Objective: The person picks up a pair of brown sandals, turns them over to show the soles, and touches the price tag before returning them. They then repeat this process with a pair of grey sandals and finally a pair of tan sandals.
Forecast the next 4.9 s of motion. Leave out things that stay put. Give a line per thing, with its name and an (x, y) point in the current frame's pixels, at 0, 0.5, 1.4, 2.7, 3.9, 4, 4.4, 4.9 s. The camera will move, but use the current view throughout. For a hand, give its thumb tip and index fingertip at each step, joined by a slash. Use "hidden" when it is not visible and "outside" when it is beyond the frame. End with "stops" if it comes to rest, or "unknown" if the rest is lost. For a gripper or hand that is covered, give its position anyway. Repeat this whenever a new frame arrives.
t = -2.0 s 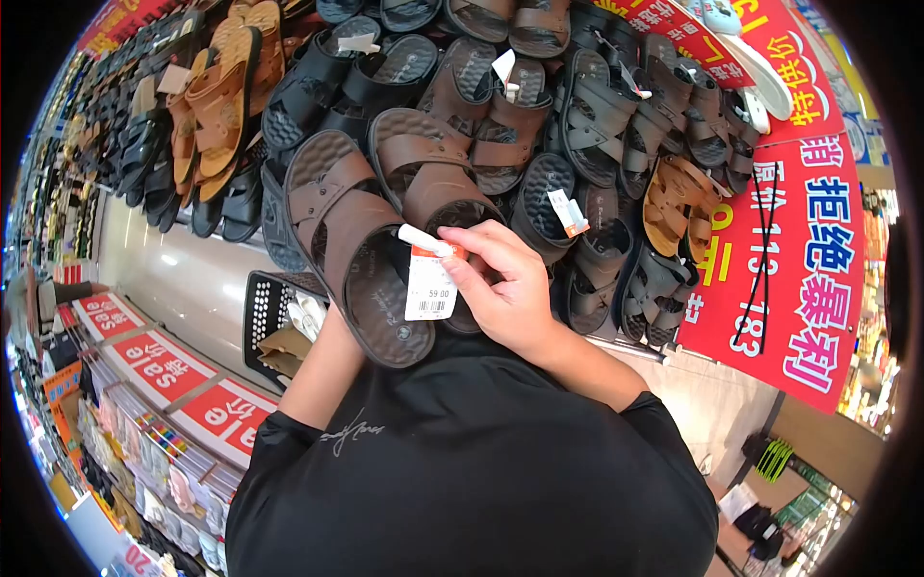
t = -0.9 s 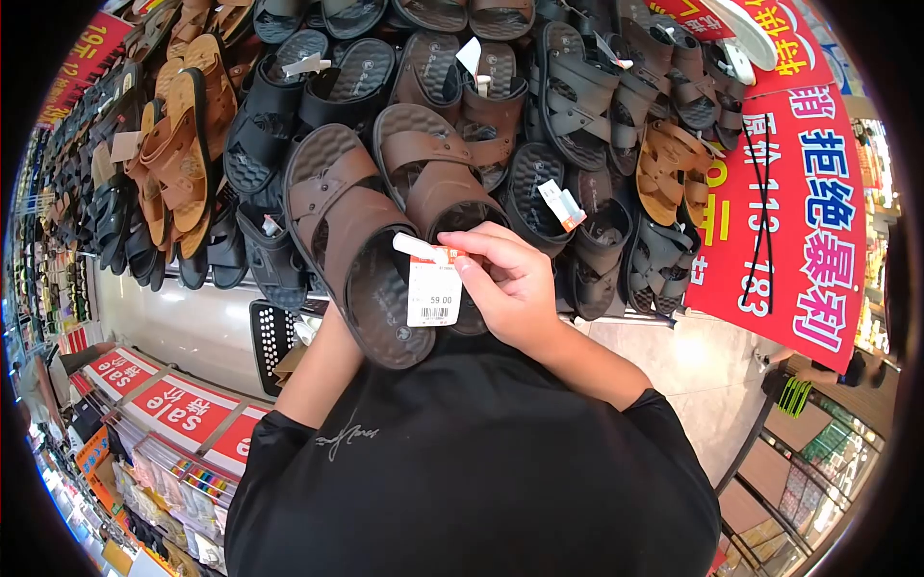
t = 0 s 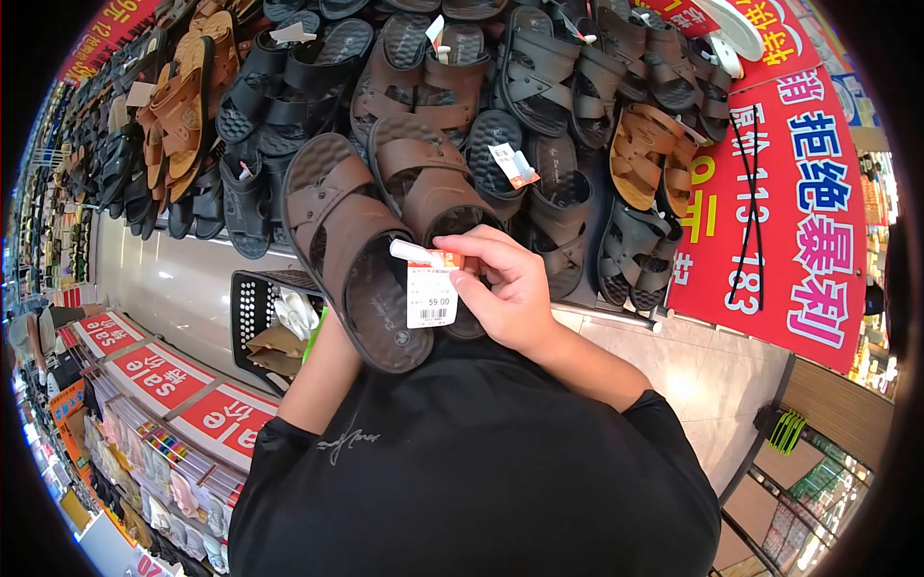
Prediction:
pair of brown sandals: (390, 231) (415, 231) (363, 187) (350, 180) (341, 193) (344, 195) (340, 229) (352, 235)
right hand: (456, 276)/(438, 244) (475, 269)/(459, 244) (403, 230)/(392, 189) (366, 228)/(377, 176) (375, 208)/(374, 200) (393, 198)/(378, 191) (350, 231)/(342, 180) (495, 220)/(457, 201)

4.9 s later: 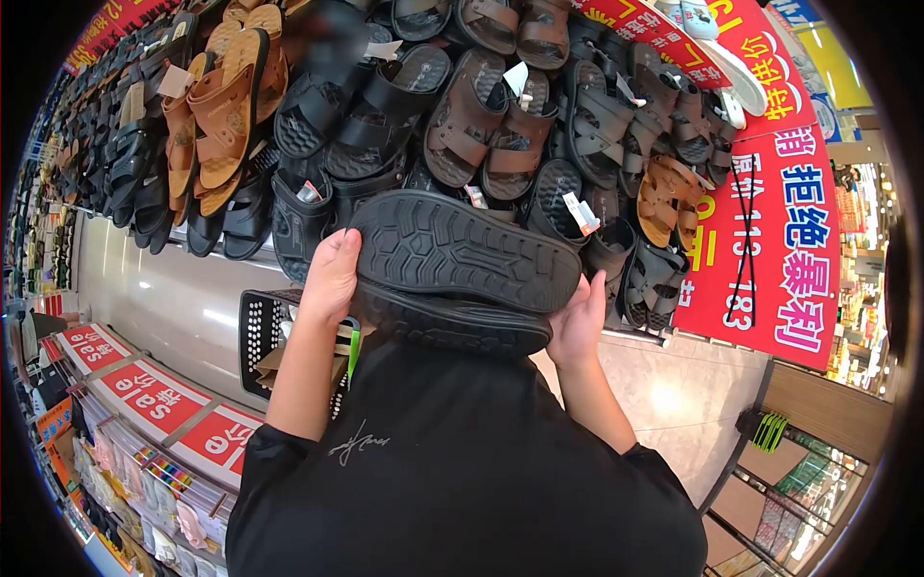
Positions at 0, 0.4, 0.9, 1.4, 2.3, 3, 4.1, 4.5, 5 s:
pair of brown sandals: (459, 274) (468, 276) (472, 265) (484, 217) (531, 249) (500, 212) (569, 263) (544, 281) (514, 290)
left hand: (354, 228)/(377, 237) (359, 226)/(387, 231) (350, 234)/(376, 233) (363, 188)/(396, 191) (409, 190)/(439, 198) (380, 169)/(411, 177) (418, 200)/(467, 206) (400, 254)/(419, 248) (385, 340)/(367, 287)
right hand: (588, 268)/(551, 247) (564, 290)/(546, 269) (577, 268)/(548, 248) (594, 230)/(554, 213) (614, 277)/(602, 248) (591, 242)/(584, 213) (632, 270)/(614, 238) (603, 273)/(589, 243) (560, 254)/(541, 219)

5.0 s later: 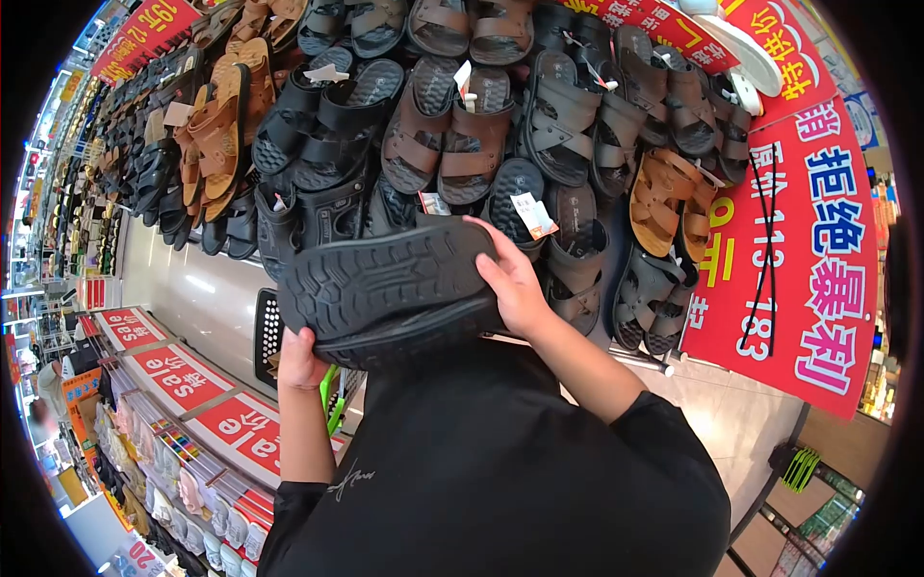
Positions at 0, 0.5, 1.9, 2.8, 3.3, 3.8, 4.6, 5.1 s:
pair of brown sandals: (393, 291) (311, 191) (437, 98) stops
pair of grey sandals: (407, 209) (407, 209) (397, 259) (238, 270) (341, 235) (363, 245) (389, 251) (447, 279)
left hand: (304, 331)/(312, 286) (278, 239)/(272, 221) (382, 196)/(390, 177) (319, 285)/(294, 240) (323, 241)/(350, 221) (338, 228)/(389, 211) (287, 259)/(357, 208) (325, 303)/(385, 241)
right hand: (476, 258)/(465, 221) (495, 266)/(488, 251) (398, 231)/(409, 220) (305, 258)/(277, 252) (429, 308)/(446, 234) (438, 281)/(478, 222) (481, 313)/(510, 227) (521, 330)/(537, 251)

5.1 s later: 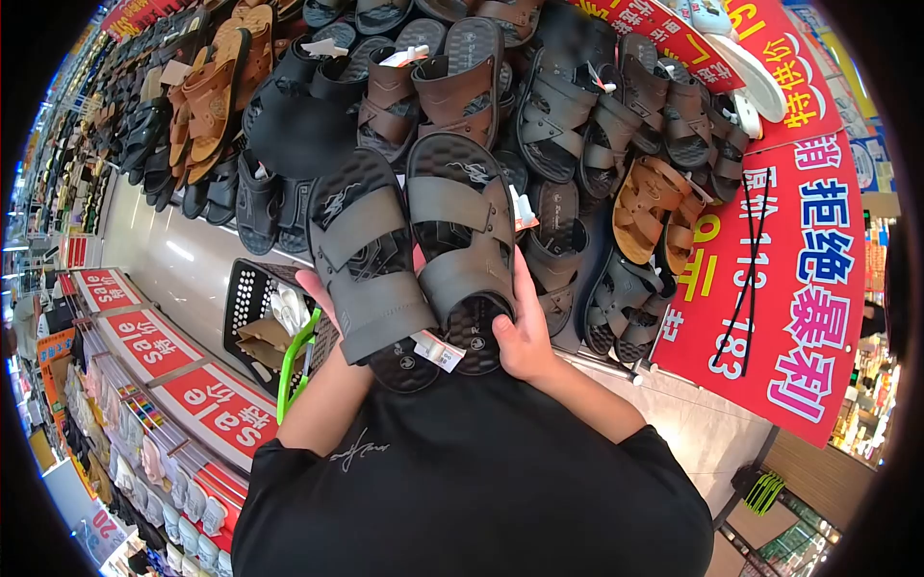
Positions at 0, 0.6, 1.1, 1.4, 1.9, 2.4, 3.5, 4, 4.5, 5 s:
pair of grey sandals: (414, 257) (413, 264) (402, 249) (381, 231) (362, 202) (361, 149) (394, 200) (457, 233) (495, 253) (447, 249)
left hand: (292, 274)/(359, 216) (293, 271)/(384, 224) (292, 246)/(388, 219) (281, 221)/(365, 197) (274, 197)/(346, 170) (279, 156)/(336, 121) (293, 185)/(384, 168) (349, 179)/(456, 201) (392, 184)/(492, 224) (327, 197)/(439, 212)
right hand: (486, 319)/(512, 241) (470, 357)/(489, 323) (427, 315)/(436, 293) (420, 291)/(427, 266) (391, 246)/(400, 220) (392, 193)/(399, 167) (436, 278)/(448, 255) (476, 312)/(508, 286) (507, 330)/(539, 317) (491, 325)/(496, 311)

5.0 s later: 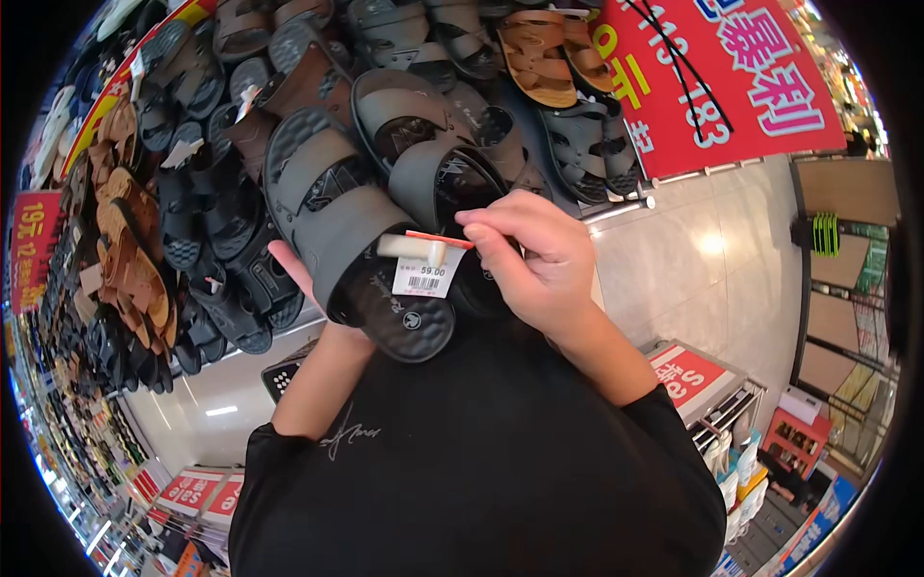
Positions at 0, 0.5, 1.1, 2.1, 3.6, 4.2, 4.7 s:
pair of grey sandals: (387, 205) (288, 274) (252, 325) (272, 268) (260, 279) (275, 273) (305, 263)
left hand: (267, 252)/(360, 185) (232, 335)/(269, 263) (223, 380)/(241, 307) (236, 334)/(256, 269) (232, 345)/(246, 279) (242, 332)/(272, 264) (299, 313)/(333, 254)
right hand: (472, 233)/(466, 218) (352, 299)/(316, 275) (286, 313)/(272, 297) (282, 293)/(276, 273) (277, 307)/(281, 288) (308, 298)/(303, 278) (346, 285)/(341, 267)

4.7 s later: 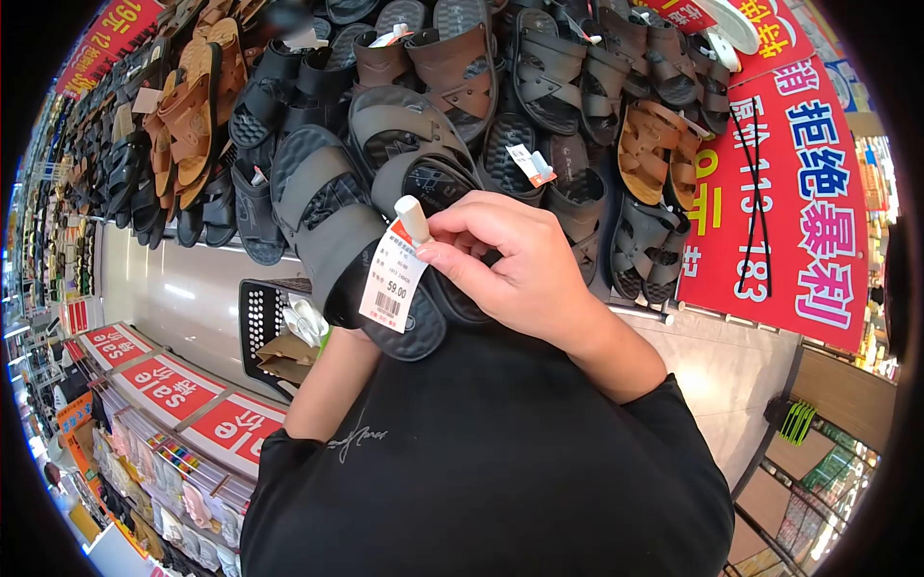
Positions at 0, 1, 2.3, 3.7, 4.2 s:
pair of grey sandals: (380, 211) (384, 248) (310, 195) (239, 195) (295, 187)
left hand: (336, 250)/(396, 216) (382, 288)/(409, 257) (325, 239)/(362, 216) (231, 242)/(264, 179) (273, 243)/(309, 198)
right hand: (427, 254)/(430, 235) (432, 286)/(435, 268) (347, 237)/(351, 217) (322, 191)/(288, 200) (332, 246)/(344, 226)

